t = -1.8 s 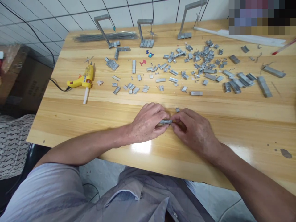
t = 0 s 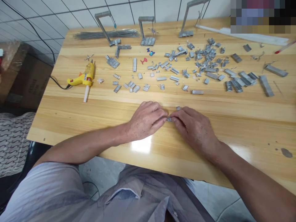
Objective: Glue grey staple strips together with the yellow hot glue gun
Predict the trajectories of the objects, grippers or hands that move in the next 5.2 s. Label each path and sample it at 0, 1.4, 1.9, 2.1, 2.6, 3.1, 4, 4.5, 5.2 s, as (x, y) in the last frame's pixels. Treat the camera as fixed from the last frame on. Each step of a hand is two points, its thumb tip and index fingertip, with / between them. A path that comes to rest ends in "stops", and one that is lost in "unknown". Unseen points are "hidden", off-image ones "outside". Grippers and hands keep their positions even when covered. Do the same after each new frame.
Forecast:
left hand: (165, 118)/(166, 117) (163, 120)/(167, 118) (163, 119)/(165, 118) (164, 119)/(166, 119) (165, 124)/(161, 122) (162, 124)/(160, 123) (158, 124)/(162, 120) (157, 124)/(159, 124) (156, 122)/(155, 125)

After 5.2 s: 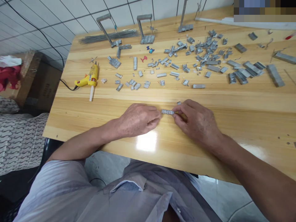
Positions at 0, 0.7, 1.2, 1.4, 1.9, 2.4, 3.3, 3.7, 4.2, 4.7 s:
left hand: (157, 118)/(156, 121) (161, 117)/(157, 118) (157, 113)/(155, 114) (158, 115)/(156, 117) (159, 118)/(158, 116) (133, 90)/(132, 90) unknown

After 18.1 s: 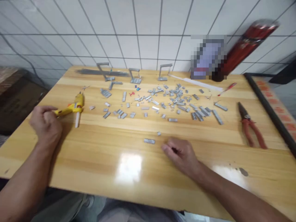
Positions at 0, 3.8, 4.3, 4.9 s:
right hand: (163, 145)/(174, 157) (156, 142)/(156, 148) stops

